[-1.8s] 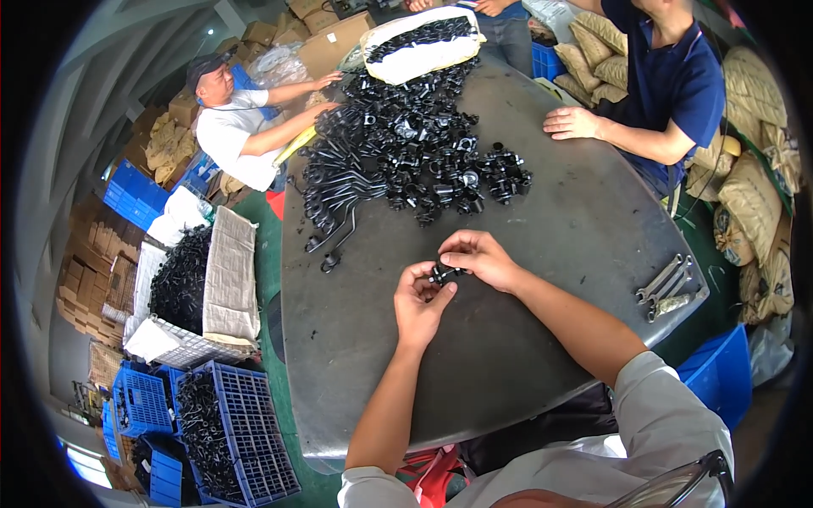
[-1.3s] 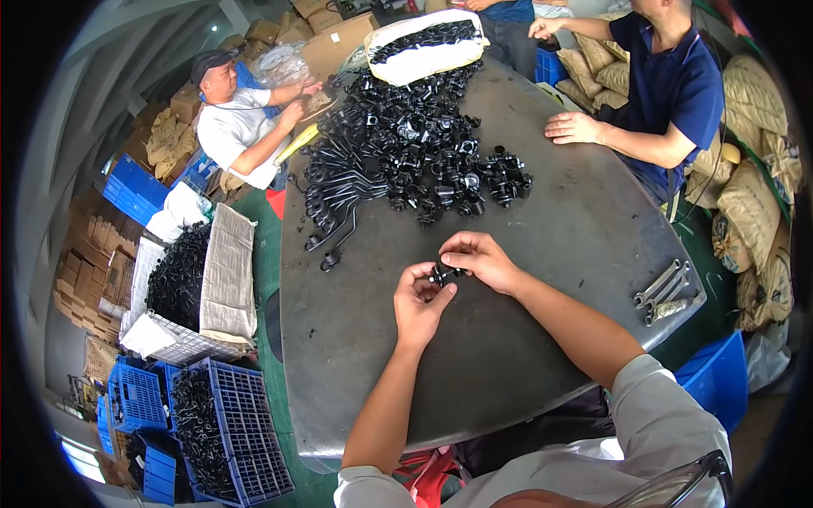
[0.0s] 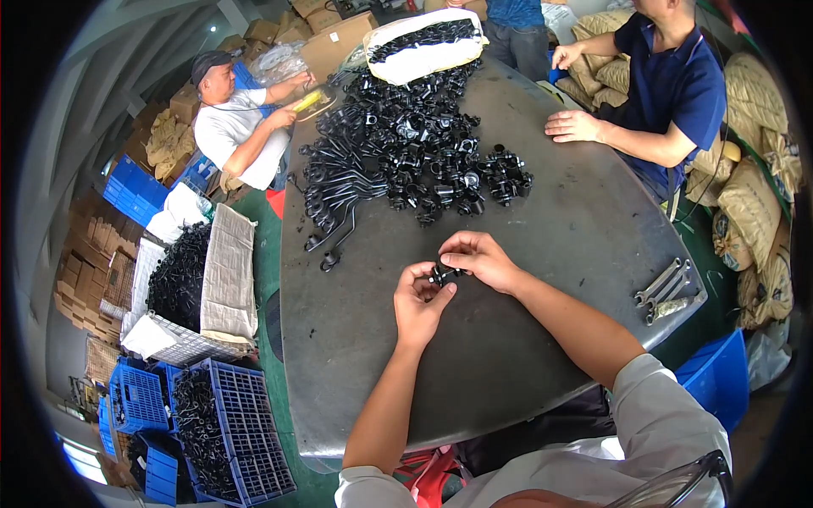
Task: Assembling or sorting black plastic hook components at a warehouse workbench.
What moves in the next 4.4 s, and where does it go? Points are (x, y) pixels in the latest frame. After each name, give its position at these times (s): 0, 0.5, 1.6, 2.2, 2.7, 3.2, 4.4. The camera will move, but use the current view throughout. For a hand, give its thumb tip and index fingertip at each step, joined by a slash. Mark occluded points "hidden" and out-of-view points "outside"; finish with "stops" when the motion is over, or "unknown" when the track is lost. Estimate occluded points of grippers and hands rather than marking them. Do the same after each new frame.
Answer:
left hand: (454, 286)/(436, 266) (454, 286)/(436, 266) (454, 281)/(437, 264) (455, 283)/(437, 267) (454, 278)/(437, 269) (422, 269)/(436, 283) (452, 281)/(448, 281)

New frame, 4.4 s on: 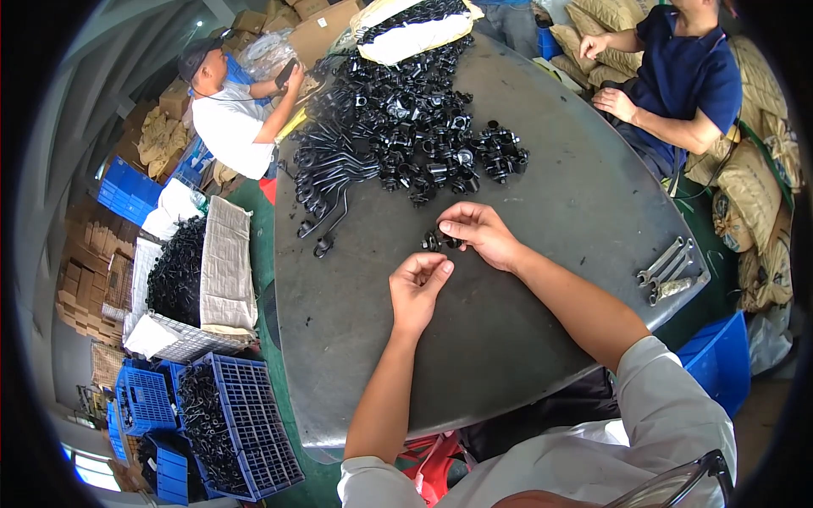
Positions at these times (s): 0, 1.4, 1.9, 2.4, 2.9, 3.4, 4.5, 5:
small black clamp with bolt: (440, 239) (439, 247) (439, 244) (438, 250) (442, 250) (437, 250) (423, 247) (426, 248)
left hand: (448, 262)/(444, 262) (433, 257)/(428, 268) (430, 248)/(430, 259) (420, 247)/(427, 264) (413, 254)/(424, 283) (407, 251)/(430, 284) (423, 253)/(420, 241) (420, 255)/(424, 242)
right hand: (443, 226)/(441, 223) (436, 232)/(435, 233) (438, 229)/(436, 230) (438, 228)/(436, 230) (438, 231)/(437, 232) (438, 231)/(438, 233) (445, 259)/(429, 235) (445, 222)/(447, 238)

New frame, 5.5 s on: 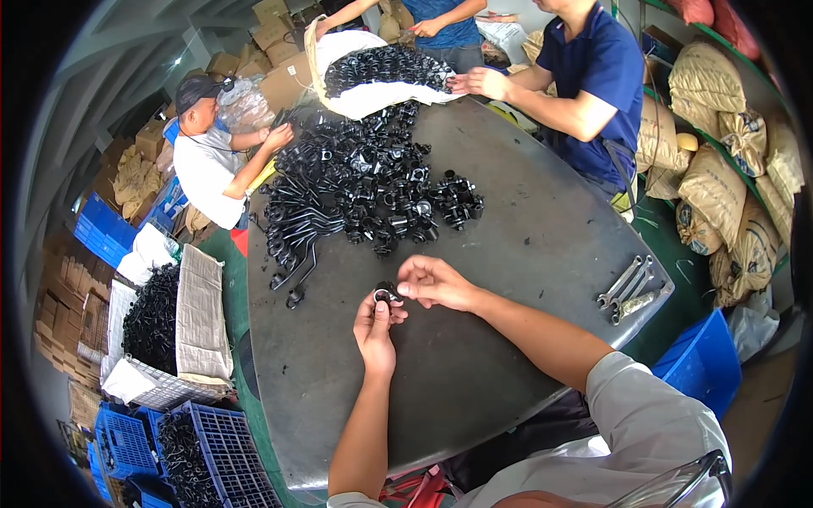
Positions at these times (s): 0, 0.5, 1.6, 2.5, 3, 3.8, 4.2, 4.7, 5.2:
small black clamp with bolt: (387, 296) (384, 294) (386, 292) (386, 293) (392, 297) (383, 291) (380, 294) (386, 297) (375, 308)
left hand: (381, 302)/(387, 289) (375, 301)/(381, 293) (377, 300)/(381, 289) (380, 300)/(382, 288) (388, 301)/(385, 287) (373, 300)/(381, 290) (367, 301)/(379, 291) (372, 301)/(381, 290) (368, 315)/(369, 300)
right hand: (401, 276)/(410, 297) (406, 275)/(420, 295) (402, 274)/(414, 302) (401, 293)/(398, 290) (399, 292)/(410, 303) (403, 294)/(412, 296) (402, 302)/(403, 291) (397, 305)/(394, 287) (397, 320)/(392, 297)

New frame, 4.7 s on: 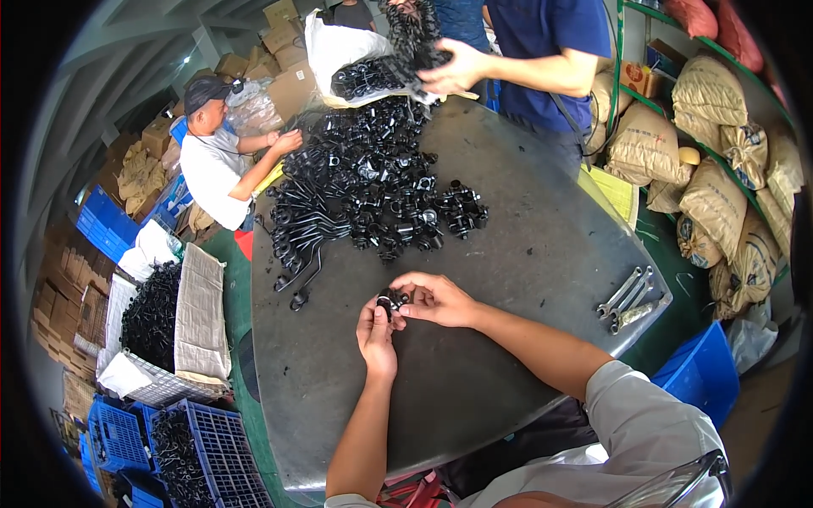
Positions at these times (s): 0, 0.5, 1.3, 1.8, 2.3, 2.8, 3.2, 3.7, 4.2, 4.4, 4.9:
small black clamp with bolt: (390, 302) (379, 312) (401, 372) (405, 353) (411, 327) (419, 303) (410, 301) stops
left hand: (376, 306)/(385, 295) (372, 319)/(374, 304) (392, 382)/(387, 347) (391, 355)/(387, 324) (402, 329)/(401, 306) (426, 319)/(413, 308) (421, 315)/(399, 299) (407, 311)/(394, 295) stops
right hand: (401, 310)/(399, 292) (401, 325)/(396, 303) (411, 380)/(409, 355) (404, 360)/(390, 331) (414, 334)/(397, 313) (415, 300)/(405, 291) (410, 312)/(399, 287) (419, 310)/(400, 286) (415, 302)/(418, 296) (421, 302)/(428, 295) (422, 313)/(412, 295)

